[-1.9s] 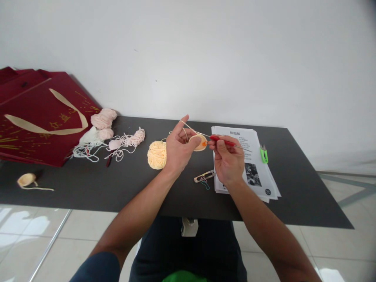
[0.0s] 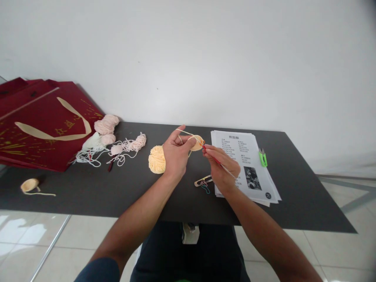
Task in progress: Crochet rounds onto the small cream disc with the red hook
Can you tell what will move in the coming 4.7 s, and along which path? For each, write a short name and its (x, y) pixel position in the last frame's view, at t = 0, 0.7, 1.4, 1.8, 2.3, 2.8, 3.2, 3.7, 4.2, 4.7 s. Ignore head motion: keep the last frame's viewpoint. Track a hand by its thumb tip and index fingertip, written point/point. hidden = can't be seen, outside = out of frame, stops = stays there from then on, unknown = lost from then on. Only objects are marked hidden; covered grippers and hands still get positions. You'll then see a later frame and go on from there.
red crochet hook: (213, 157) (225, 145) (230, 144) (221, 143) (218, 145) (217, 146) (222, 144) (225, 144) (224, 146) (224, 148)
small cream crocheted disc with orange marker: (197, 143) (201, 151) (198, 151) (201, 150) (199, 149) (197, 148) (200, 151) (195, 151) (189, 153) (186, 158)
left hand: (196, 137)/(186, 126) (204, 146)/(194, 127) (199, 147)/(197, 127) (204, 146)/(199, 131) (203, 142)/(193, 123) (201, 141)/(196, 128) (204, 145)/(198, 130) (201, 146)/(197, 129) (194, 149)/(201, 132) (192, 153)/(207, 141)
right hand: (205, 156)/(206, 151) (218, 145)/(222, 144) (224, 143)/(229, 143) (218, 140)/(218, 141) (214, 143)/(214, 142) (212, 147)/(213, 144) (218, 143)/(221, 143) (222, 142)/(225, 143) (221, 145)/(225, 146) (221, 146)/(225, 146)

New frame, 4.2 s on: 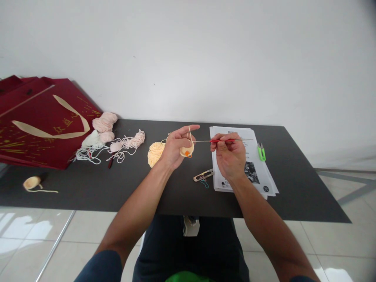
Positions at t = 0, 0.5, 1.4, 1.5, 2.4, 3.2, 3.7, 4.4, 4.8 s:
red crochet hook: (222, 141) (222, 143) (215, 139) (216, 140) (219, 139) (215, 140) (219, 140) (226, 142) (219, 151)
small cream crocheted disc with orange marker: (187, 149) (185, 154) (198, 146) (199, 147) (199, 149) (199, 148) (199, 147) (198, 146) (196, 142)
left hand: (193, 145)/(199, 127) (190, 149)/(205, 137) (202, 141)/(197, 122) (202, 142)/(197, 123) (204, 145)/(199, 121) (202, 144)/(195, 120) (200, 143)/(198, 125) (198, 141)/(194, 125) (195, 136)/(190, 125)
right hand: (219, 140)/(223, 141) (219, 141)/(223, 141) (214, 137)/(214, 138) (215, 136)/(214, 138) (217, 135)/(221, 139) (212, 137)/(215, 141) (217, 138)/(220, 140) (223, 139)/(227, 141) (213, 149)/(217, 148)

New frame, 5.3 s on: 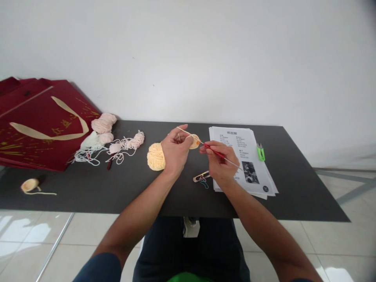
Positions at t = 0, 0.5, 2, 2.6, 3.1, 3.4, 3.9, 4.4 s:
red crochet hook: (215, 152) (211, 152) (227, 139) (218, 139) (209, 152) (215, 141) (220, 139) (224, 140)
small cream crocheted disc with orange marker: (194, 142) (195, 140) (195, 148) (197, 145) (194, 144) (195, 144) (197, 147) (190, 149)
left hand: (193, 137)/(187, 126) (195, 136)/(187, 127) (198, 142)/(198, 128) (200, 139)/(196, 124) (196, 135)/(190, 123) (197, 136)/(193, 123) (201, 142)/(197, 126) (196, 144)/(197, 128)
right hand: (208, 152)/(211, 148) (203, 151)/(201, 146) (222, 137)/(226, 138) (215, 136)/(216, 137) (203, 151)/(203, 145) (211, 141)/(210, 138) (218, 138)/(220, 138) (219, 139)/(224, 138)

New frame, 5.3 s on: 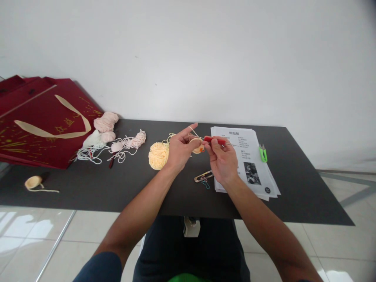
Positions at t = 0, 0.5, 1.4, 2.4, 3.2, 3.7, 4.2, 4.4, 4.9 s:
red crochet hook: (216, 140) (216, 140) (227, 142) (227, 143) (222, 146) (215, 149) (219, 140) (227, 142) (231, 141)
left hand: (203, 140)/(198, 124) (202, 142)/(200, 127) (199, 142)/(196, 125) (198, 139)/(193, 127) (197, 137)/(191, 128) (199, 136)/(193, 127) (200, 137)/(196, 125) (201, 142)/(198, 127) (200, 143)/(201, 127)
right hand: (215, 138)/(214, 139) (214, 139)/(214, 139) (224, 139)/(227, 140) (222, 140)/(225, 142) (216, 144)/(221, 143) (209, 148)/(210, 146) (217, 140)/(218, 138) (221, 141)/(224, 140) (225, 140)/(229, 141)

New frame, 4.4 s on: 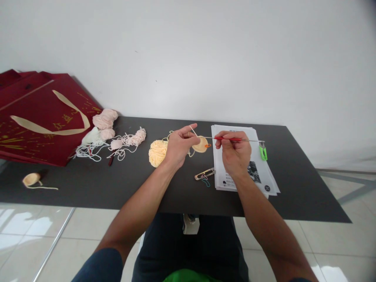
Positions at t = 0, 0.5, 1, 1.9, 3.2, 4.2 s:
red crochet hook: (229, 139) (232, 139) (225, 137) (214, 151) (229, 141) (218, 137)
small cream crocheted disc with orange marker: (201, 145) (199, 146) (203, 145) (199, 140) (190, 149) (202, 145)
left hand: (202, 140)/(198, 125) (201, 140)/(202, 125) (204, 141)/(204, 135) (201, 133)/(197, 122) (196, 144)/(203, 133) (205, 140)/(205, 132)
right hand: (222, 139)/(225, 138) (226, 138)/(230, 138) (222, 134)/(223, 135) (206, 149)/(207, 145) (224, 140)/(229, 139) (216, 136)/(216, 136)

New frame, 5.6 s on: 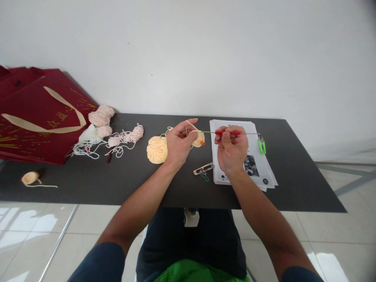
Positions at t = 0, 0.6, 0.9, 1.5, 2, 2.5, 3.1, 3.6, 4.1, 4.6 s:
red crochet hook: (228, 132) (227, 136) (219, 142) (214, 143) (212, 144) (224, 133) (229, 134) (219, 132) (212, 146) (220, 133)
left hand: (199, 134)/(197, 121) (199, 132)/(195, 122) (197, 129)/(191, 121) (197, 128)/(189, 117) (197, 128)/(189, 116) (201, 134)/(197, 119) (198, 136)/(199, 121) (201, 134)/(198, 122) (199, 129)/(193, 116) (202, 135)/(199, 120)
right hand: (224, 131)/(228, 133) (221, 134)/(226, 135) (213, 141)/(216, 140) (208, 141)/(209, 139) (207, 143)/(207, 140) (218, 132)/(222, 132) (225, 132)/(229, 133) (217, 130)/(217, 131) (206, 144)/(207, 139) (217, 133)/(220, 131)

